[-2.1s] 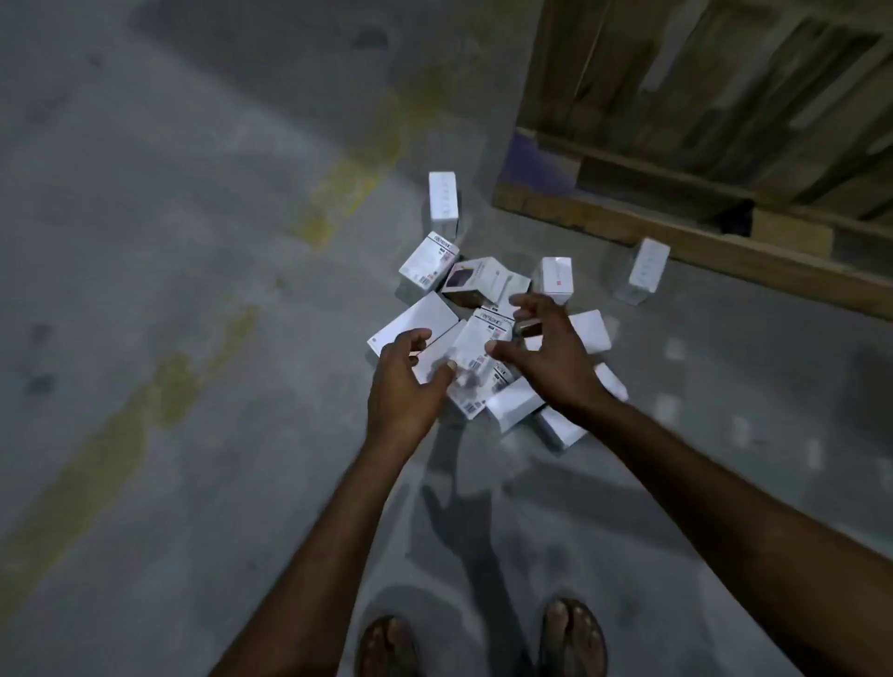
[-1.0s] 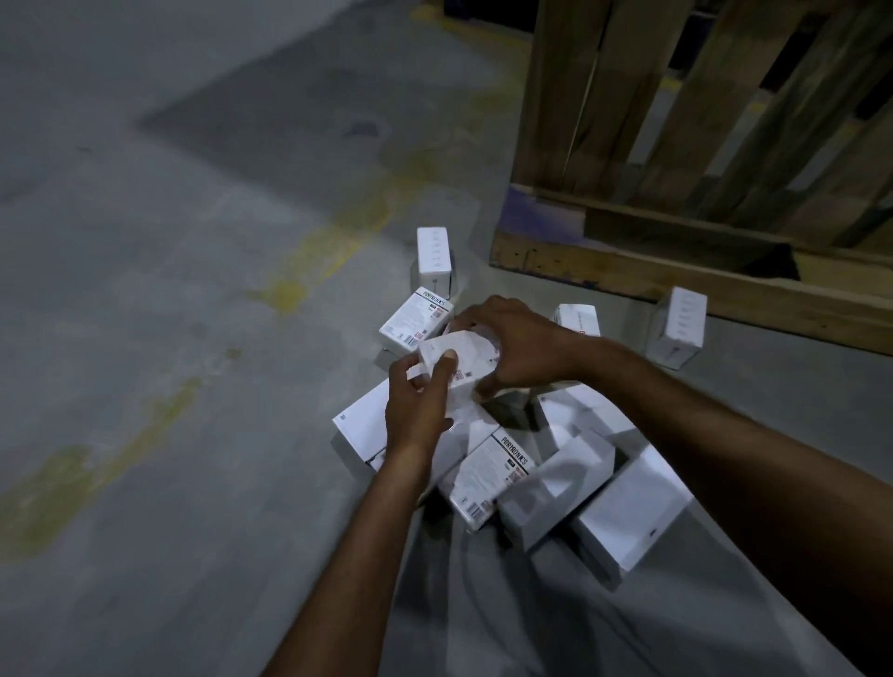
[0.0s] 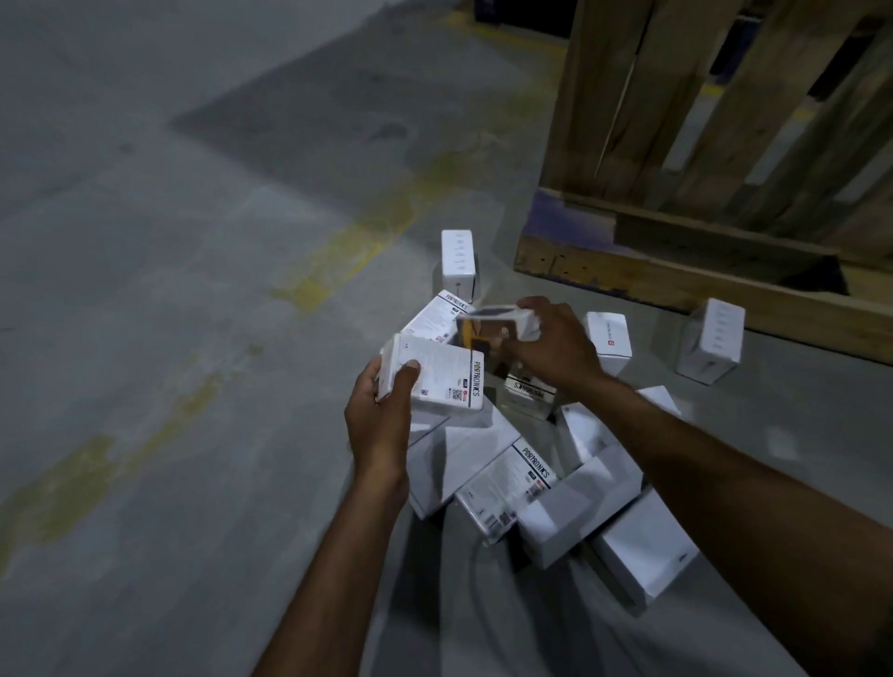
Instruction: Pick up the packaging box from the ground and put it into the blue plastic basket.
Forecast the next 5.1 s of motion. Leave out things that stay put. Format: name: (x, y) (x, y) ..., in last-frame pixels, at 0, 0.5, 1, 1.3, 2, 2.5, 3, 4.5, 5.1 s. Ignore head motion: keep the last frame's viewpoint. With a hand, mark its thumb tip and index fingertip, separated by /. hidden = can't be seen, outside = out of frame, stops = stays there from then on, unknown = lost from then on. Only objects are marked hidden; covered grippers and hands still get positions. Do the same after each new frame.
white and orange 65W charger box: (434, 374) (436, 322) (358, 102) hidden hidden hidden hidden hidden hidden
white and orange charger box: (498, 332) (538, 253) outside hidden hidden hidden hidden hidden hidden
left hand: (411, 366)/(398, 355) (397, 302)/(402, 316) outside/(341, 67) unknown
right hand: (499, 332)/(521, 303) (560, 254)/(535, 271) outside/(627, 0) unknown

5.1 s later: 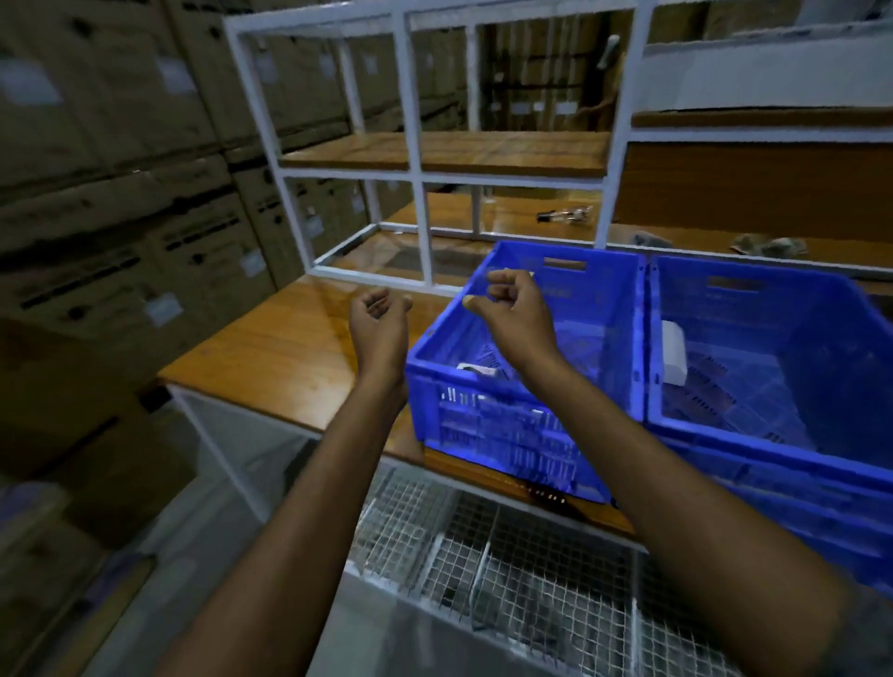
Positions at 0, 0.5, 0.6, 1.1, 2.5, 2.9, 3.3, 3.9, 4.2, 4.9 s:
left hand: (408, 302)/(390, 292) (170, 502)/(128, 509) (42, 624)/outside unknown
right hand: (464, 303)/(485, 285) (266, 483)/(285, 447) (180, 572)/(204, 523) unknown

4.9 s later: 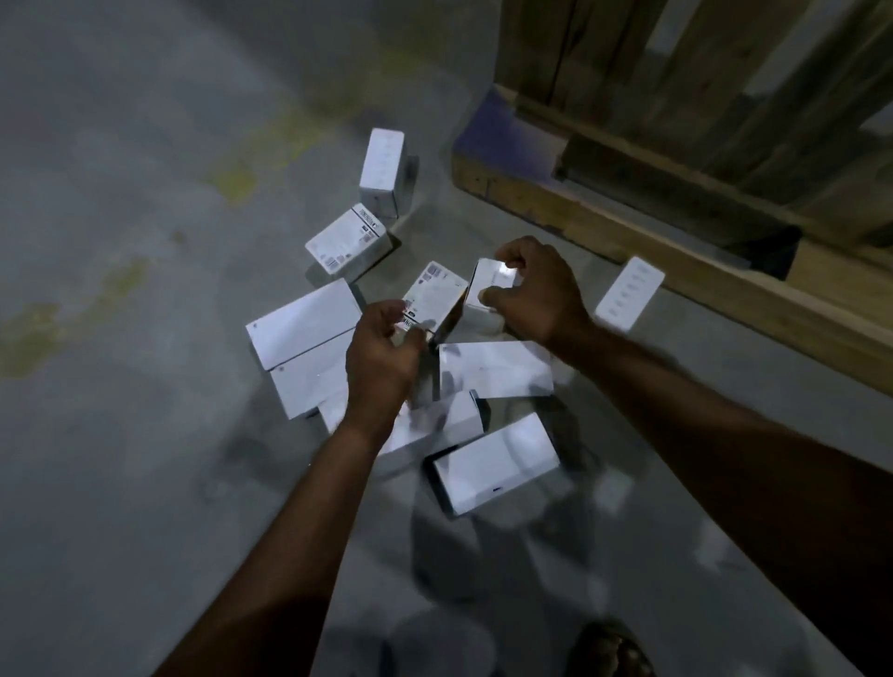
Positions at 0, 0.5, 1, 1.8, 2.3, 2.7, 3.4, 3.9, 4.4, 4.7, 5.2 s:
white and orange 65W charger box: (433, 300) (438, 296) (438, 298) (343, 240) hidden hidden hidden hidden hidden hidden hidden
white Halley 20K power bank box: (490, 292) (477, 291) (485, 299) (511, 204) hidden hidden hidden hidden hidden hidden hidden
left hand: (422, 328)/(407, 311) (457, 322)/(426, 297) (453, 328)/(419, 292) (340, 253)/(294, 246) unknown
right hand: (482, 297)/(497, 260) (461, 302)/(469, 261) (474, 315)/(486, 266) (569, 145)/(522, 188) unknown

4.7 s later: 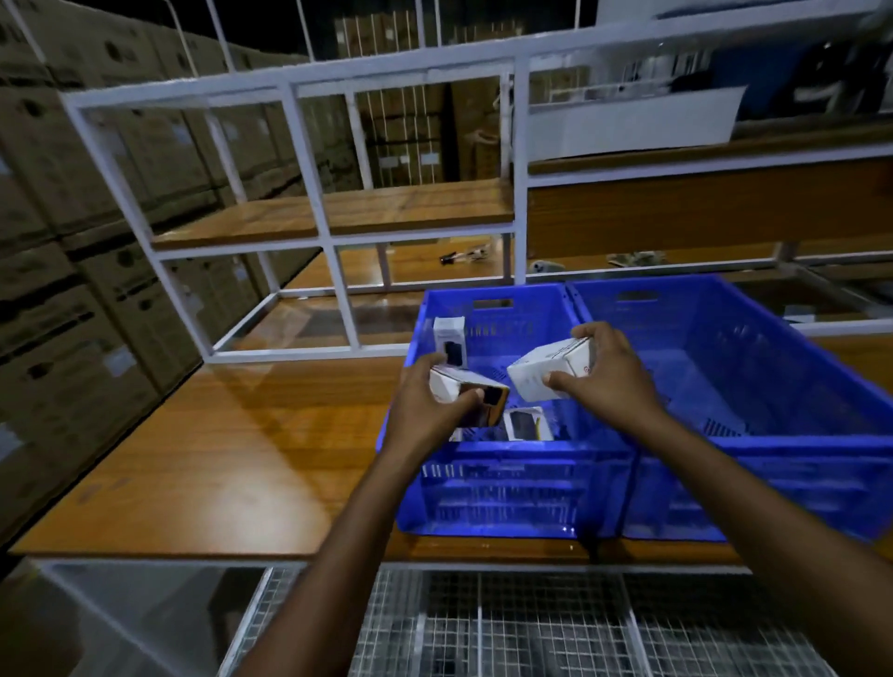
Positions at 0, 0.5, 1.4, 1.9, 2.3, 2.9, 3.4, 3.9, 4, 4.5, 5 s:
white and orange 65W charger box: (469, 395) (479, 417) (476, 413) (476, 413) (476, 413) hidden hidden hidden hidden hidden hidden
white Halley 20K power bank box: (553, 368) (532, 386) (563, 403) (563, 403) (563, 403) hidden hidden hidden hidden hidden hidden
left hand: (482, 392)/(449, 357) (501, 392)/(469, 398) (405, 399)/(401, 388) (269, 491)/(261, 481) outside unknown
right hand: (548, 377)/(574, 336) (523, 380)/(528, 337) (473, 379)/(476, 368) (332, 488)/(331, 471) outside unknown

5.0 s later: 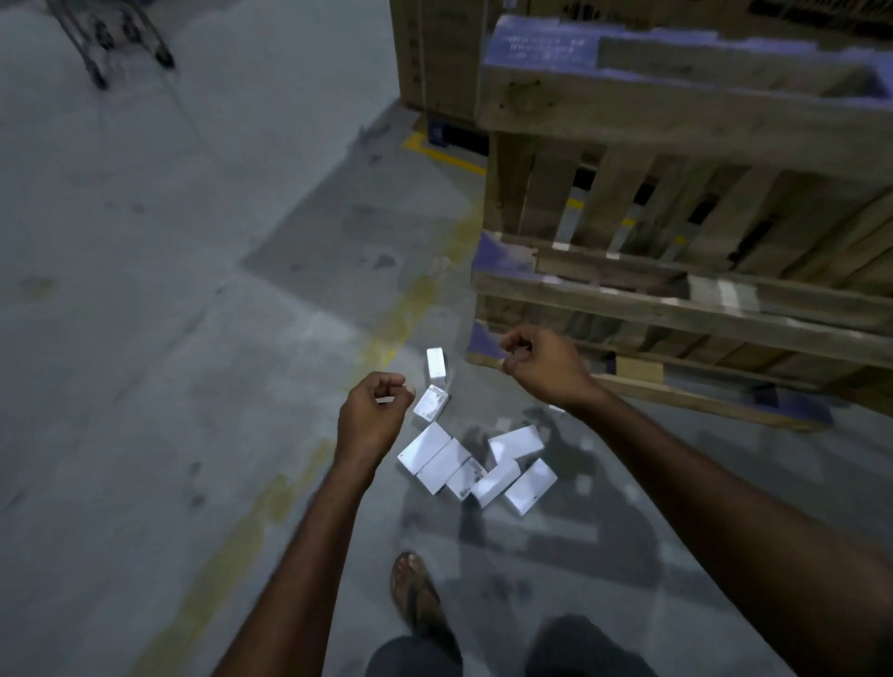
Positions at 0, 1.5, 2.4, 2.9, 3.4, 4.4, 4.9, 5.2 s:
white power bank box: (431, 403) (435, 399) (402, 383) (368, 369) (337, 305) hidden hidden hidden
white Halley 20K power bank box: (437, 366) (434, 366) (431, 360) (406, 347) (429, 275) hidden hidden hidden
left hand: (409, 389)/(406, 383) (444, 406)/(424, 392) (412, 390)/(391, 382) (380, 370)/(358, 366) (333, 306)/(310, 312) unknown
right hand: (508, 364)/(502, 353) (429, 377)/(437, 369) (429, 371)/(438, 360) (419, 343)/(416, 345) (448, 285)/(445, 279) unknown

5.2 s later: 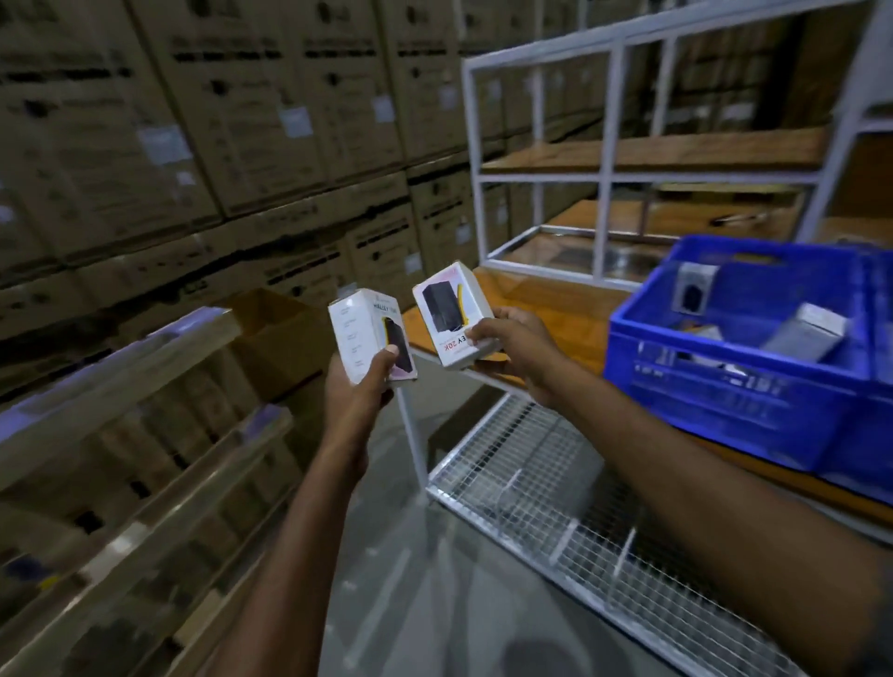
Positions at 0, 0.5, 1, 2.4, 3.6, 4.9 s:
white power bank box: (373, 338) (593, 281) (720, 259) (721, 314) hidden hidden
white Halley 20K power bank box: (456, 314) (687, 261) (792, 260) (806, 293) hidden hidden
left hand: (391, 348)/(369, 339) (593, 294)/(567, 291) (704, 264)/(679, 270) (479, 352)/(471, 346) outside outside
right hand: (470, 336)/(471, 320) (690, 271)/(705, 265) (788, 261)/(799, 266) (529, 327)/(531, 322) (58, 632)/(52, 615) outside

